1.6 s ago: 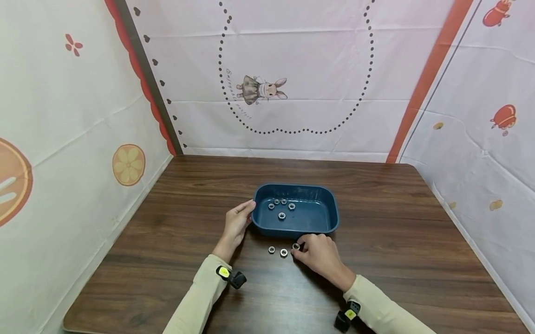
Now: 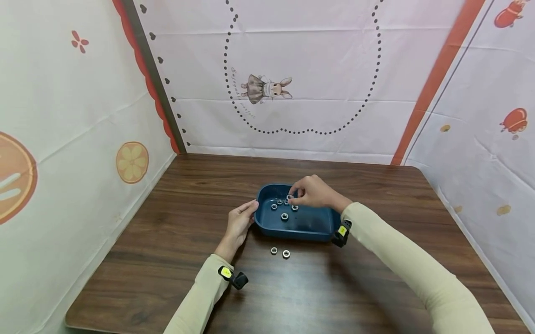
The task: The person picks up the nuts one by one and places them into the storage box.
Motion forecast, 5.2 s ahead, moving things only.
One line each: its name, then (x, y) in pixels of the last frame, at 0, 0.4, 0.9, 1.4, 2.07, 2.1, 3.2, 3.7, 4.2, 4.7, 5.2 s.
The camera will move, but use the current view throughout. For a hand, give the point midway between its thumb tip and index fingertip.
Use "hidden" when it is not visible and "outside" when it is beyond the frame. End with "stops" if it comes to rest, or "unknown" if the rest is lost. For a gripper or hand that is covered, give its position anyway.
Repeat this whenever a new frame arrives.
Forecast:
silver hex nut: (289, 198) (284, 199) (283, 206) stops
silver hex nut: (286, 253) (286, 253) (286, 253) (286, 253) (286, 253) (286, 253) (286, 253) (285, 254) (292, 255) (302, 230) (303, 205)
right hand: (286, 200) (279, 201) (278, 207) (282, 197) (309, 222) (309, 225) (281, 255) (280, 257) (287, 258) (296, 233) (298, 208)

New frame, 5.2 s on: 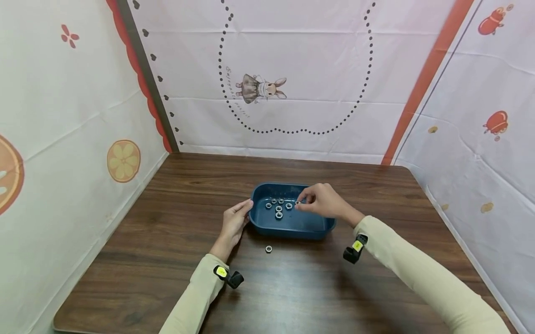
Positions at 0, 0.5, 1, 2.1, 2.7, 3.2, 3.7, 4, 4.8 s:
silver hex nut: (268, 249) (268, 249) (268, 249) (268, 249) (268, 249) (270, 250) (273, 251) (281, 256) (302, 210)
right hand: (293, 206) (290, 202) (292, 205) (303, 216) (284, 257) (268, 253) (267, 255) (276, 259) (298, 214)

